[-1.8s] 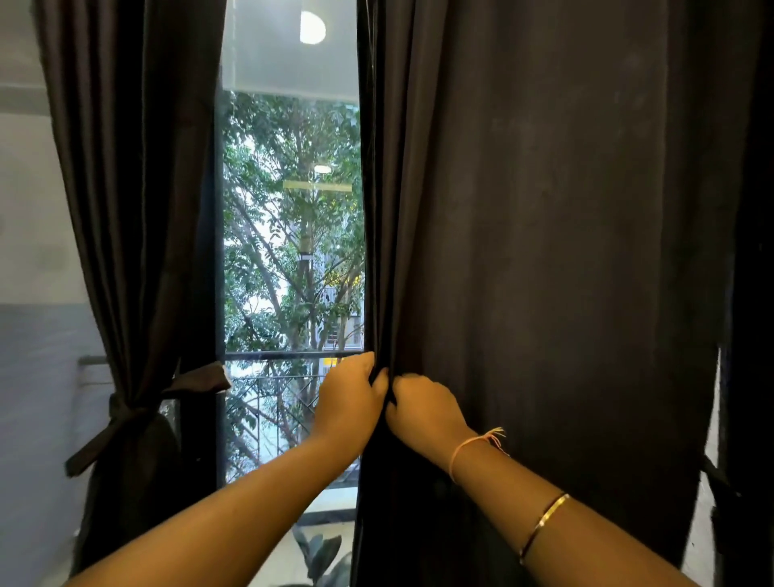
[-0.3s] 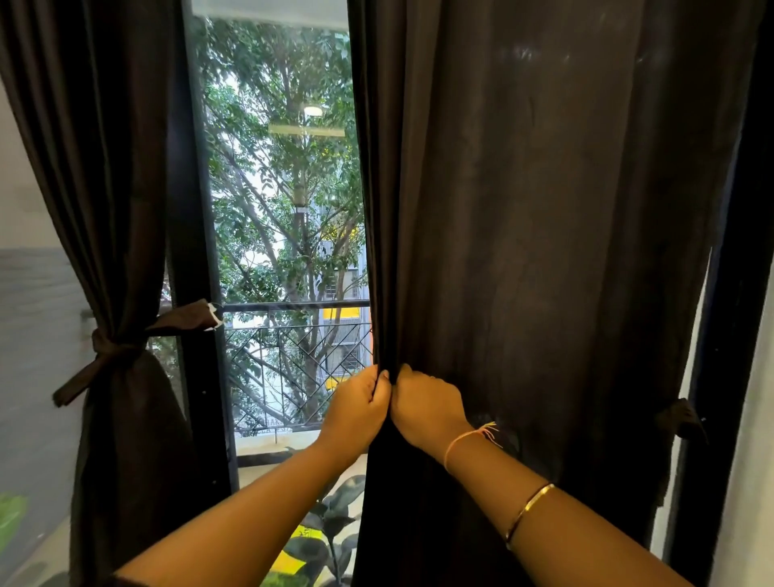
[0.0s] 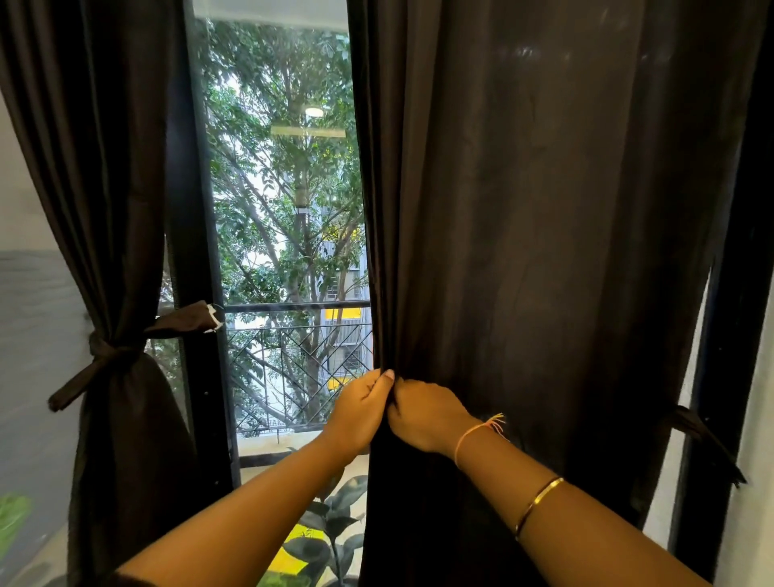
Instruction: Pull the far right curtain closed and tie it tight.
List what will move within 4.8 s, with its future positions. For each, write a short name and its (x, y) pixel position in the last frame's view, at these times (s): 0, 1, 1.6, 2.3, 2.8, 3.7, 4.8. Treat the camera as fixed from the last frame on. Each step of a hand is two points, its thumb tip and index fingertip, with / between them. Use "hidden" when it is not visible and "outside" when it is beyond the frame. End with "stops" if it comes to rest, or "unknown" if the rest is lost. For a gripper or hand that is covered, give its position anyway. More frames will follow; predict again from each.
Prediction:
dark brown curtain: (532, 303) (529, 308) (522, 306) (527, 262) (478, 265) (467, 290) (516, 212)
left hand: (389, 371)/(385, 399) (380, 399)/(402, 394) (378, 383)/(375, 389) (413, 382)/(410, 376) (391, 375)/(387, 330) (398, 383)/(402, 356) (439, 221)/(411, 189)
right hand: (384, 396)/(389, 389) (384, 398)/(390, 397) (409, 394)/(402, 382) (547, 253)/(574, 238) (404, 267)/(411, 272) (434, 366)/(437, 368) (479, 239)/(488, 223)

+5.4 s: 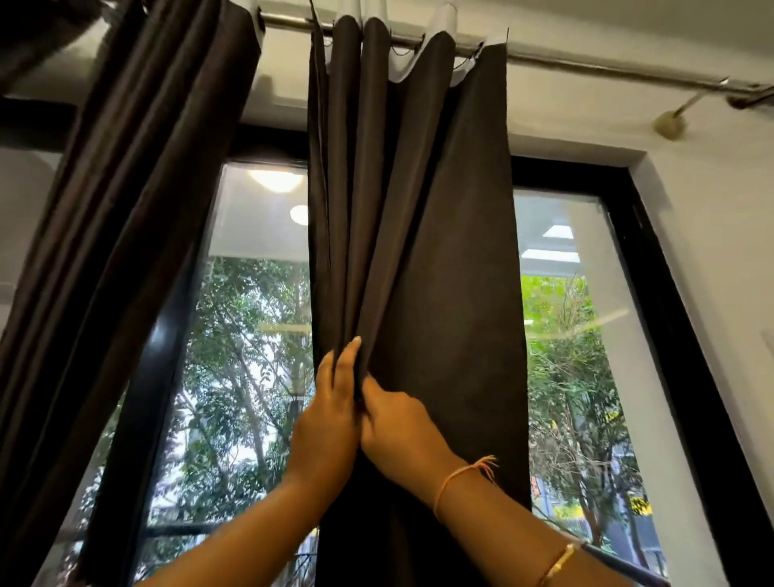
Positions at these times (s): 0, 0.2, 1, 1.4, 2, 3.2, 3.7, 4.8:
dark brown curtain: (417, 351) (386, 346) (340, 393) (357, 420) (369, 405) (324, 514) (318, 579) outside
left hand: (361, 377)/(367, 329) (316, 379)/(315, 332) (261, 432)/(277, 409) (314, 435)/(314, 435) (294, 450)/(292, 447) outside outside outside
right hand: (355, 396)/(348, 356) (308, 393)/(305, 350) (282, 445)/(297, 381) (287, 526)/(289, 474) (411, 414)/(473, 402) outside outside outside

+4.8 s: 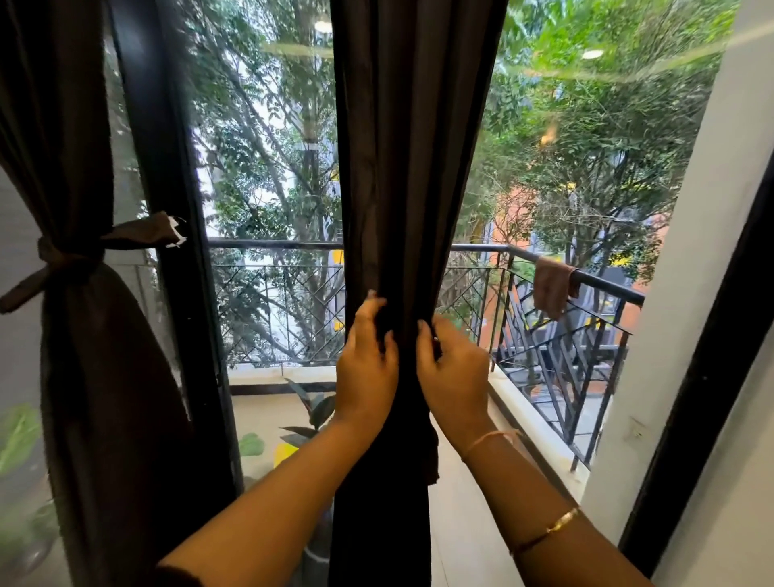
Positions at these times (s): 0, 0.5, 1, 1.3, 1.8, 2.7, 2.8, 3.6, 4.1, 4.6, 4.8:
dark brown curtain: (394, 278) (390, 285) (391, 276) (406, 272) (388, 279) (393, 300) (394, 300) (398, 281) (399, 282) (414, 278) (409, 276)
dark brown fabric curtain tie: (433, 458) (433, 458) hidden hidden hidden (465, 410) (452, 396) (435, 373) (449, 382) (438, 361) (427, 371)
left hand: (391, 330)/(385, 300) (395, 314)/(401, 318) (384, 329)/(390, 311) (386, 331)/(384, 308) (394, 339)/(387, 341) (435, 397)/(412, 377) (408, 395)/(408, 374) (426, 362)/(409, 348) (406, 358)/(396, 365) (427, 366)/(424, 354) (382, 370)/(406, 347)
right hand: (423, 322)/(417, 317) (401, 333)/(395, 322) (428, 314)/(430, 336) (448, 316)/(454, 337) (403, 323)/(406, 347) (417, 322)/(428, 347) (418, 324)/(425, 346) (414, 323)/(428, 348) (410, 357)/(403, 346) (443, 347)/(423, 335) (432, 333)/(408, 330)

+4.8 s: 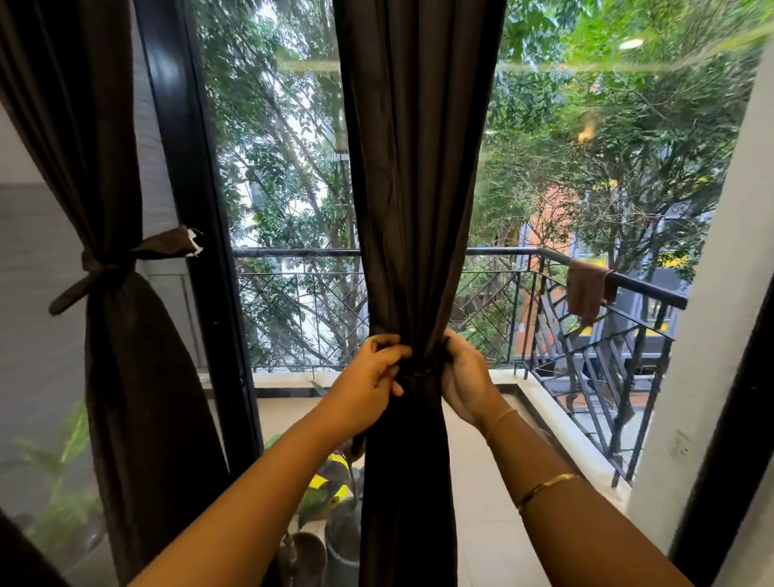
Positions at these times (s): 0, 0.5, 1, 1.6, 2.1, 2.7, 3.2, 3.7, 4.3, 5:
dark brown curtain: (411, 278) (405, 273) (420, 273) (391, 277) (404, 274) (394, 282) (399, 289) (399, 287) (395, 287) (395, 293)
dark brown fabric curtain tie: (417, 369) (396, 359) (409, 367) (382, 345) (389, 355) (385, 372) (385, 372) (385, 373) (389, 368) (387, 366)
left hand: (385, 369)/(409, 348) (362, 356)/(389, 343) (395, 366)/(416, 354) (368, 339)/(354, 352) (379, 350)/(379, 367) (375, 359)/(382, 369) (382, 370)/(392, 380) (381, 359)/(383, 364) (384, 349)/(360, 369) (381, 352)/(379, 364)
right hand: (435, 334)/(411, 331) (399, 335)/(377, 336) (392, 351)/(387, 362) (424, 327)/(415, 360) (398, 346)/(403, 365) (395, 360)/(389, 374) (393, 343)/(411, 361) (384, 351)/(382, 368) (381, 373)/(380, 382) (391, 370)/(392, 386)

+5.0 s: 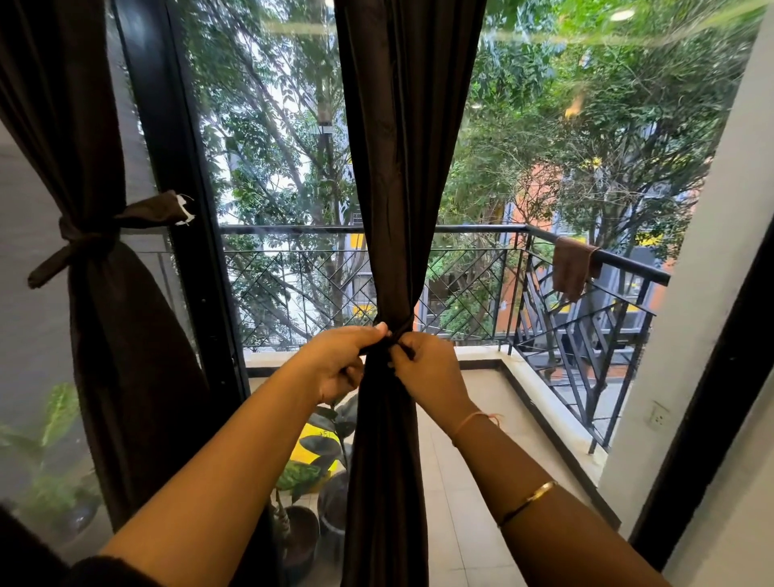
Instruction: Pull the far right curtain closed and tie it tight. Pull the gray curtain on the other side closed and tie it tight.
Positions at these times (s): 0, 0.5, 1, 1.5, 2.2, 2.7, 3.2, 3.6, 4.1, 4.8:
dark brown curtain: (398, 266) (392, 262) (392, 260) (404, 253) (386, 255) (400, 252) (383, 254) hidden hidden hidden
dark brown fabric curtain tie: (389, 341) (387, 333) (384, 329) (389, 324) (379, 310) (393, 317) (383, 337) hidden hidden hidden
left hand: (384, 327)/(383, 339) (376, 330)/(377, 340) (375, 322)/(380, 323) (382, 334)/(390, 322) (350, 313)/(354, 312) (360, 315)/(356, 321) (598, 378)/(609, 362) outside outside outside
right hand: (393, 345)/(395, 361) (398, 326)/(402, 312) (378, 313)/(391, 322) (394, 313)/(397, 313) (400, 311)/(403, 311) (428, 302)/(430, 299) (613, 357)/(605, 352) outside outside outside

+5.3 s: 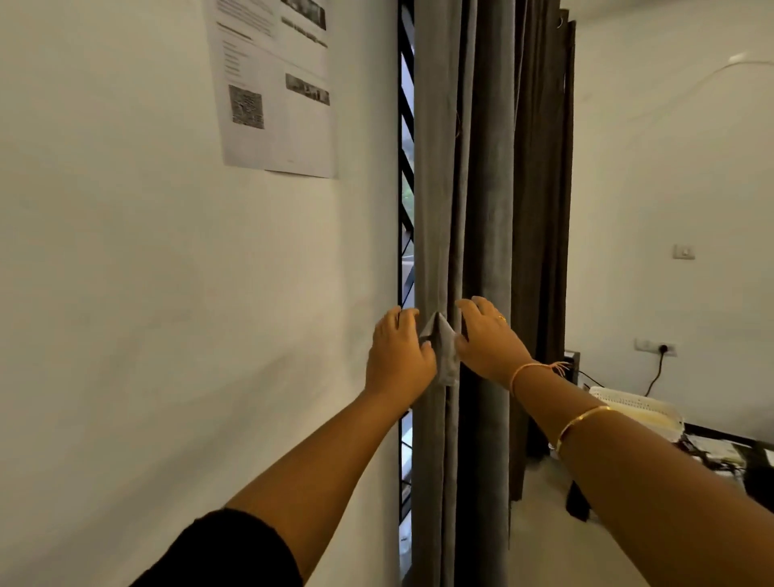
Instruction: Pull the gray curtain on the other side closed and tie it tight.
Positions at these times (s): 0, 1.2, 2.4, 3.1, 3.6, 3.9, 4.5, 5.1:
gray curtain: (463, 303) (492, 188) (497, 116) (496, 125) (514, 117) (509, 113) (443, 93) (502, 114)
left hand: (431, 338)/(415, 309) (446, 158)/(440, 121) (461, 87)/(459, 70) (472, 66)/(478, 15) (491, 88)/(473, 96) (466, 93)/(471, 101) (413, 48)/(408, 26) (483, 95)/(483, 90)
right hand: (453, 332)/(456, 303) (455, 167)/(462, 144) (488, 84)/(494, 62) (506, 92)/(504, 81) (487, 87)/(499, 91) (483, 97)/(476, 76) (437, 39)/outside (484, 76)/(493, 82)

